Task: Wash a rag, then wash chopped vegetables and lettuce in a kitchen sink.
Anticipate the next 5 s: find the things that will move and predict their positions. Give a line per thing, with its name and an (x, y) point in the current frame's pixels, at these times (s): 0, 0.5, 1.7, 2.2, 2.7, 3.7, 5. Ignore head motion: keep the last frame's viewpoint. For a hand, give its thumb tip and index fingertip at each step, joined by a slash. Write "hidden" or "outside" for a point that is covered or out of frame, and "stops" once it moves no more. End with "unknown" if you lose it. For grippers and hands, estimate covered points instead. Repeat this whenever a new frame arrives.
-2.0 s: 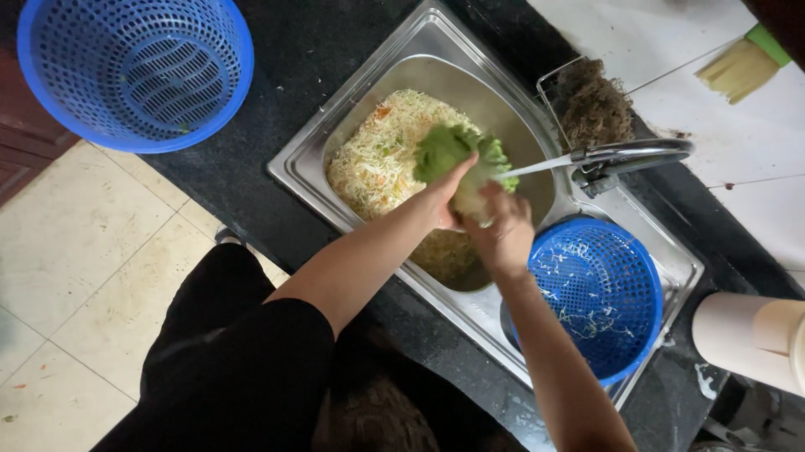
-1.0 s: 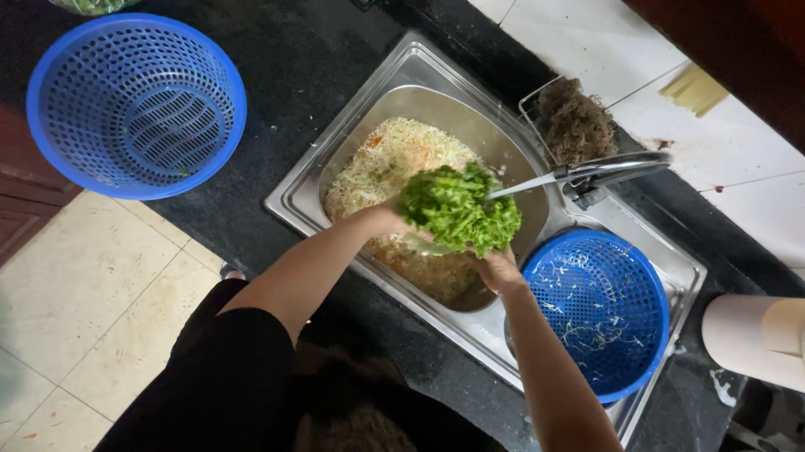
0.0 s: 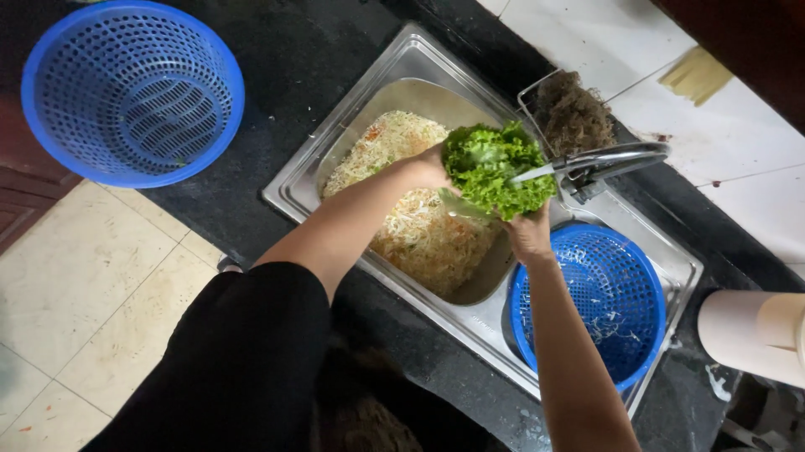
head of green lettuce: (496, 172) (451, 176) (491, 192) (487, 188) (486, 208) (396, 173) (470, 191)
chrome faucet handle: (586, 190) (586, 190) (586, 190) (586, 190) (586, 190) (594, 196) (593, 217)
left hand: (462, 146)/(453, 158) (421, 183)/(430, 168) (489, 189)/(486, 161) (508, 147)/(491, 156) (507, 206)/(487, 189) (391, 160)/(381, 128) (440, 214)/(419, 170)
right hand: (504, 202)/(527, 180) (465, 217)/(489, 187) (521, 204)/(505, 199) (515, 207)/(481, 201) (502, 225)/(480, 221) (592, 204)/(592, 194) (545, 280)/(544, 278)

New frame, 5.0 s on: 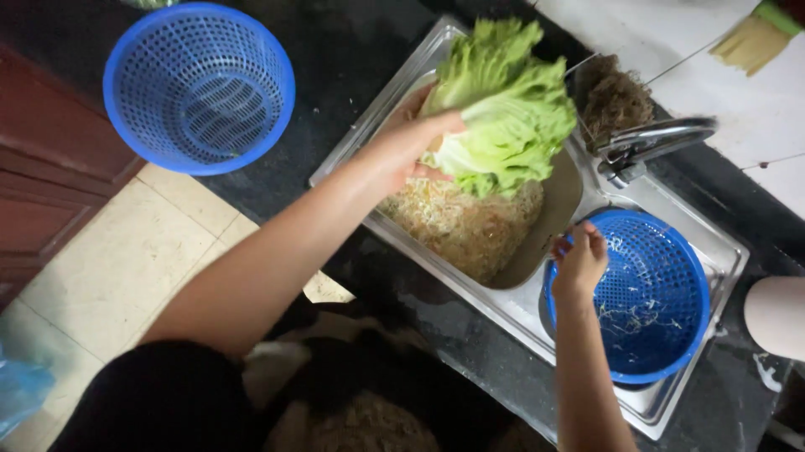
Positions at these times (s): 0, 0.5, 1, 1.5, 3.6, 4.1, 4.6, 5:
head of green lettuce: (497, 113) (458, 183) (429, 196) (484, 129) hidden hidden (549, 145) (599, 152)
cream plastic bucket: (777, 319) hidden hidden hidden outside outside stops
left hand: (469, 131)/(449, 103) (457, 195)/(429, 170) (441, 203)/(413, 185) (426, 170)/(416, 141) unknown
right hand: (578, 228)/(576, 226) (484, 185)/(448, 181) (452, 192)/(437, 200) (491, 168)/(477, 160) outside outside outside outside

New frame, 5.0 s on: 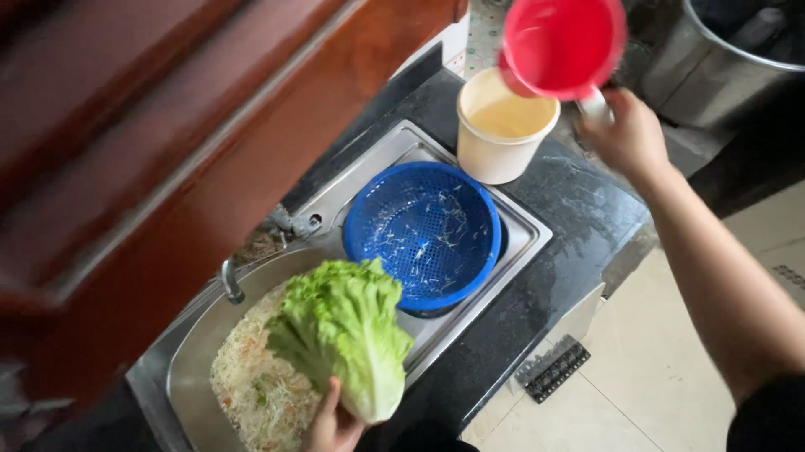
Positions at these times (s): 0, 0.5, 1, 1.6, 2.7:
head of green lettuce: (342, 336) (376, 280) (464, 308) (585, 216) (604, 226)
red scoop with white handle: (562, 44) (478, 321) (492, 369) (588, 279) (596, 262)
left hand: (332, 383)/(354, 363) (411, 344)/(397, 293) (470, 362)/(457, 335) (355, 409)/(339, 388) outside
right hand: (574, 127)/(594, 110) (496, 404)/(512, 365) (501, 421)/(515, 375) (574, 293)/(578, 285) (477, 336)/(468, 336)

